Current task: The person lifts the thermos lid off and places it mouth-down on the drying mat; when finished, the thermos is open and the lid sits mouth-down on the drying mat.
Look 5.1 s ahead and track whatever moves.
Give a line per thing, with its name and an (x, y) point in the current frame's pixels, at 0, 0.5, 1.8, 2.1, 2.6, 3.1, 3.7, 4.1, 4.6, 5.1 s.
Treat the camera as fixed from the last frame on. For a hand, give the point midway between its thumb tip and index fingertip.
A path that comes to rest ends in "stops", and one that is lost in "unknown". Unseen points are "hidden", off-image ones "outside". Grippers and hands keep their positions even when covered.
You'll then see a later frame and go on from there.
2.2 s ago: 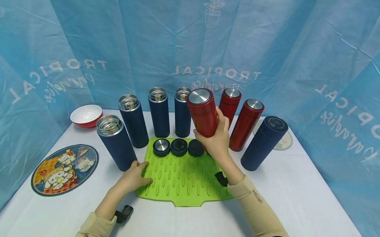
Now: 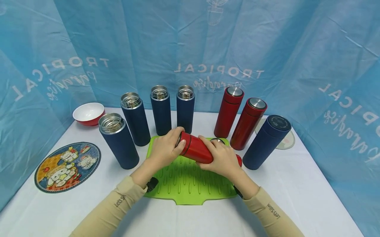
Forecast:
left hand: (181, 135) (180, 135) (179, 149) (179, 149) (179, 148) (178, 141) (179, 143) (177, 150) (177, 141) (179, 146)

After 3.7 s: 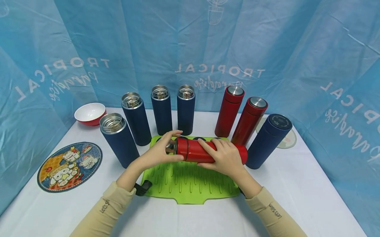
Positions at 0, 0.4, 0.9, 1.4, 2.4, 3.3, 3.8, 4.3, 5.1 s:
glossy red thermos body: (217, 152) (217, 152) (217, 152) (217, 153) (218, 153) (218, 153) (217, 153) (218, 147) (220, 134)
glossy red lid with steel top: (182, 148) (183, 148) (182, 149) (182, 149) (183, 149) (183, 149) (178, 148) (165, 149) (159, 164)
left hand: (180, 142) (178, 149) (177, 141) (180, 145) (178, 141) (179, 147) (176, 144) (166, 145) (159, 162)

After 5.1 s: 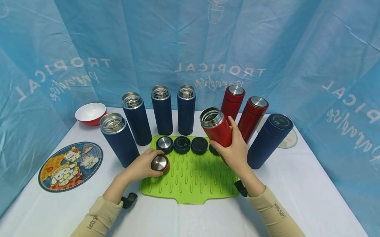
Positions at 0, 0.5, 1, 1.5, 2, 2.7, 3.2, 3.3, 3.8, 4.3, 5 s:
glossy red thermos body: (220, 134) (223, 127) (212, 115) (207, 115) stops
matte red thermos body: (230, 110) (230, 110) (230, 110) (230, 110) (230, 110) (230, 110) (230, 110) (230, 110) (227, 114) (226, 114) (226, 117)
left hand: (160, 162) (160, 162) (154, 162) (147, 167) (148, 167) (149, 167) (148, 166) (148, 166) (150, 165) (150, 165) (157, 162)
right hand: (215, 128) (219, 116) (210, 105) (206, 104) (206, 103) (208, 106) (218, 109) (220, 110) (226, 107) stops

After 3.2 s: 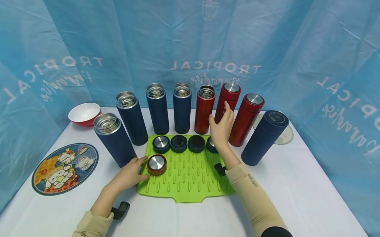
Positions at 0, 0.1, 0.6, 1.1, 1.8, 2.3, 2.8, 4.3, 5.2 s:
matte red thermos body: (224, 110) (224, 110) (224, 112) (223, 112) (223, 115) (210, 140) (218, 157) (217, 160) (217, 160)
matte red lid with steel top: (231, 90) (231, 90) (231, 90) (230, 90) (233, 92) (195, 122) (183, 147) (180, 156) (182, 155)
left hand: (145, 166) (144, 166) (146, 165) (147, 165) (153, 162) (153, 163) (153, 163) (178, 156) (179, 154)
right hand: (214, 108) (216, 108) (223, 105) (223, 104) (223, 106) (201, 133) (195, 151) (192, 160) (193, 159)

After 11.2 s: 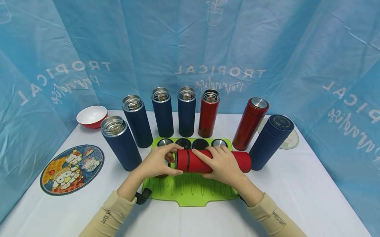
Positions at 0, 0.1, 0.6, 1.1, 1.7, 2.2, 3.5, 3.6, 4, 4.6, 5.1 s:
matte red thermos body: (220, 161) (220, 161) (220, 158) (221, 158) (222, 158) (222, 158) (222, 158) (222, 158) (220, 150) (229, 138) (230, 137)
matte red lid with steel top: (182, 160) (182, 160) (181, 160) (183, 158) (183, 158) (183, 158) (184, 157) (183, 157) (174, 151) (182, 167) (183, 167)
left hand: (179, 160) (179, 160) (178, 155) (181, 158) (180, 152) (183, 160) (181, 157) (180, 154) (175, 148) (180, 166) (182, 167)
right hand: (193, 162) (193, 162) (193, 160) (194, 160) (195, 160) (195, 159) (196, 159) (196, 159) (203, 146) (220, 131) (223, 130)

